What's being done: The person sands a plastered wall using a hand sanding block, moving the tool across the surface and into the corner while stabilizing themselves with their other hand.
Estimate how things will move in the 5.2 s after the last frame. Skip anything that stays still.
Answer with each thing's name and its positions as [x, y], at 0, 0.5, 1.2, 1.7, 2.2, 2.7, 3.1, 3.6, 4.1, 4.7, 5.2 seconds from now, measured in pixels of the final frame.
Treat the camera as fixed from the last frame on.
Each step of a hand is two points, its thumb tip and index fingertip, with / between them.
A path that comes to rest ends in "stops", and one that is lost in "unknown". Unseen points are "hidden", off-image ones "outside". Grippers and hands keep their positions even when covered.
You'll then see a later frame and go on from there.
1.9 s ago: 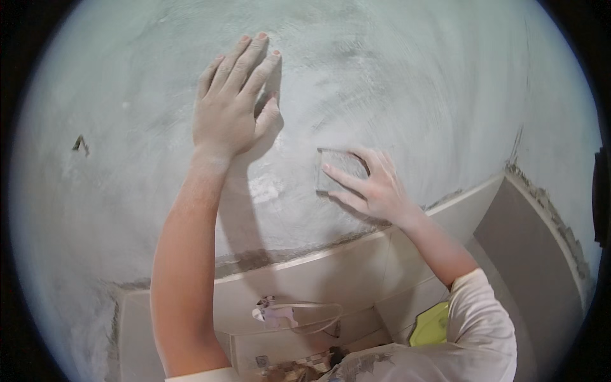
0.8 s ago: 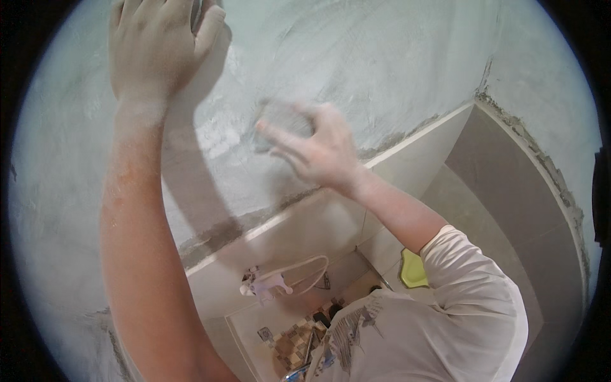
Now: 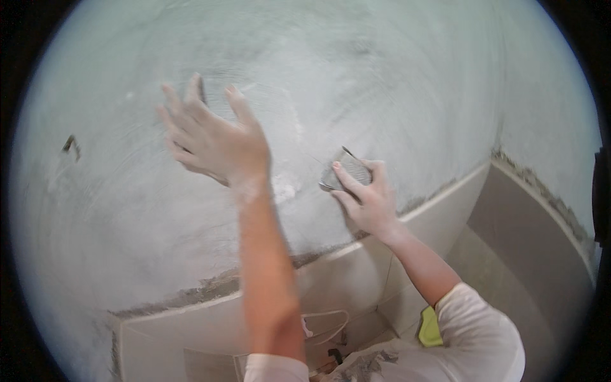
gray sanding block: [346, 172] [371, 151] [368, 146] [326, 167] [339, 130] [356, 74] [349, 80] [332, 117] [342, 102] [378, 76] [387, 72]
left hand: [237, 88]/[203, 70] [285, 42]/[219, 16] [206, 88]/[212, 7] [194, 102]/[213, 7] [219, 91]/outside [235, 95]/outside [238, 109]/[231, 8] [243, 109]/[234, 9] [253, 82]/[253, 37] [245, 88]/[246, 54] [240, 90]/[245, 53]
right hand: [339, 191]/[338, 163] [359, 167]/[365, 136] [351, 161]/[364, 128] [327, 181]/[331, 148] [325, 151]/[324, 115] [338, 84]/[354, 50] [348, 89]/[357, 56] [327, 137]/[325, 104] [321, 125]/[330, 87] [357, 81]/[381, 54] [367, 82]/[388, 50]

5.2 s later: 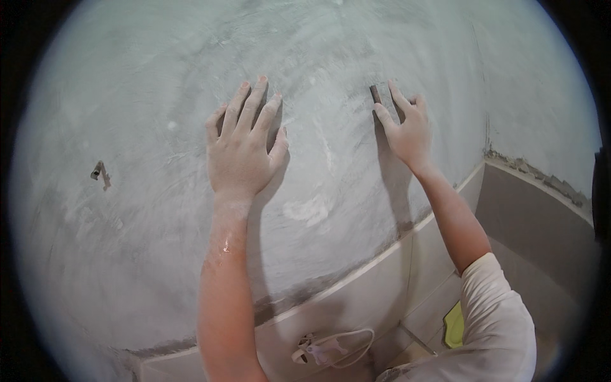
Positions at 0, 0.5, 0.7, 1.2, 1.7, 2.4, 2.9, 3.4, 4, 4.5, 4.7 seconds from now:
gray sanding block: [389, 103] [395, 120] [376, 145] [397, 134] [400, 153] [418, 148] [413, 164] [391, 176] [414, 186] [413, 185] [408, 188]
left hand: [274, 131]/[275, 98] [272, 132]/[272, 99] [265, 130]/[266, 97] [302, 138]/[304, 104] [299, 141]/[304, 107] [304, 148]/[298, 116] [309, 148]/[310, 117] [235, 161]/[254, 121] [252, 190]/[263, 153] [260, 193]/[272, 157] [258, 193]/[268, 159]
right hand: [374, 114]/[386, 83] [383, 126]/[401, 97] [368, 160]/[369, 129] [365, 157]/[363, 134] [391, 158]/[403, 138] [395, 164]/[405, 140] [398, 169]/[406, 151] [382, 189]/[389, 168] [397, 200]/[404, 180] [402, 193]/[411, 175] [394, 198]/[403, 177]

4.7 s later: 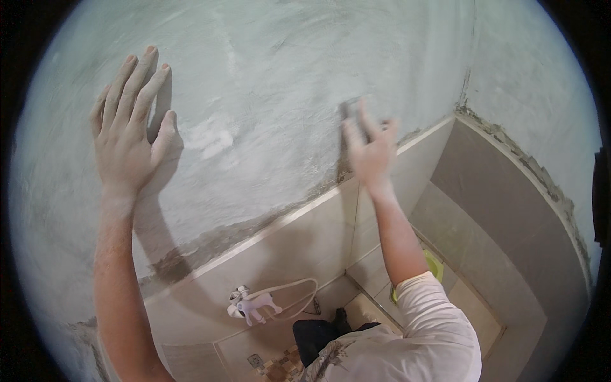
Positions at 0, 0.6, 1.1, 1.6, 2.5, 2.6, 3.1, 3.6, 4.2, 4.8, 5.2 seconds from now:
gray sanding block: [360, 118] [329, 154] [318, 140] [396, 102] [350, 217] [346, 224] [332, 221] [216, 164] [189, 128] [196, 133] [180, 124]
left hand: [154, 115]/[165, 69] [152, 114]/[162, 74] [146, 116]/[157, 76] [149, 116]/[160, 72] [332, 220]/[323, 200] [331, 224]/[323, 206] [345, 232]/[313, 205] [239, 174]/[220, 144] [212, 156]/[213, 127] [213, 160]/[219, 143] [197, 145]/[204, 115]
right hand: [339, 128]/[354, 105] [322, 153]/[340, 131] [310, 147]/[327, 116] [373, 103]/[395, 92] [352, 229]/[357, 196] [353, 233]/[357, 199] [350, 243]/[353, 213] [319, 260]/[308, 225] [348, 235]/[343, 213] [365, 235]/[361, 218] [381, 232]/[378, 217]

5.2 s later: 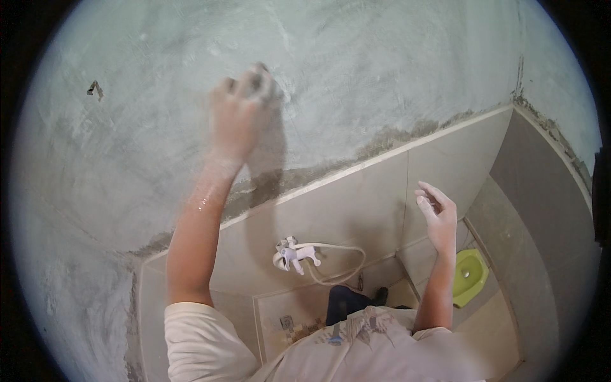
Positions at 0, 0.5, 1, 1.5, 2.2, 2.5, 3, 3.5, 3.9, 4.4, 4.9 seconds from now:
gray sanding block: [252, 84] [257, 78] [268, 86] [268, 86] [269, 85] [269, 86] [247, 73] [261, 109] [261, 99] [258, 102] [260, 120]
left hand: [265, 100]/[271, 79] [265, 105]/[281, 88] [265, 109]/[274, 98] [268, 108]/[271, 105] [270, 108]/[281, 101] [268, 108]/[278, 104] [261, 100]/[275, 83] [262, 121]/[272, 107] [264, 122]/[283, 102] [262, 122]/[280, 103] [251, 117]/[261, 103]
right hand: [419, 199]/[419, 186] [408, 198]/[409, 188] [389, 208]/[388, 197] [393, 206]/[393, 195] [386, 203]/[386, 194] [379, 204]/[379, 195] [342, 146]/[346, 109] [309, 65]/[319, 28] [313, 72]/[319, 32] [312, 82]/[319, 40] [317, 98]/[327, 57]

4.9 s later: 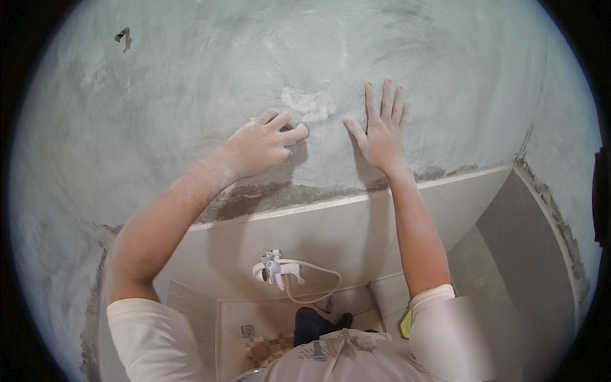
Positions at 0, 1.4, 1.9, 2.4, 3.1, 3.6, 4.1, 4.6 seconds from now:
gray sanding block: [286, 129] [261, 90] [324, 132] [278, 161] [292, 200] [342, 159] [345, 47] [424, 27]
left hand: [277, 124]/[292, 112] [287, 119]/[300, 101] [320, 142]/[332, 118] [276, 168]/[259, 147] [296, 202]/[276, 179] [325, 174]/[313, 150] [262, 36]/[253, 9] outside
right hand: [346, 122]/[367, 85] [380, 216]/[380, 207] [398, 220]/[400, 214] [429, 223]/[429, 215] [303, 224]/[301, 182] [330, 189]/[334, 144] [333, 65]/[334, 33] [400, 41]/[402, 17]

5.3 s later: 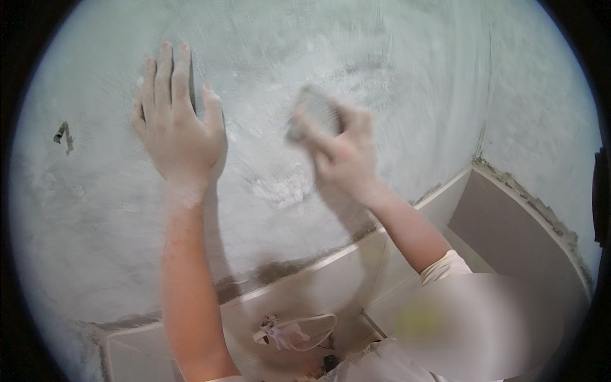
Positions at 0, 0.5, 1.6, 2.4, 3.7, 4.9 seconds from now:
gray sanding block: [314, 117] [387, 84] [272, 116] [417, 87] [201, 201] [293, 153]
right hand: [311, 138]/[302, 114] [354, 97]/[356, 74] [275, 125]/[282, 94] [386, 94]/[395, 77] [216, 234]/[160, 183] [298, 160]/[309, 119]

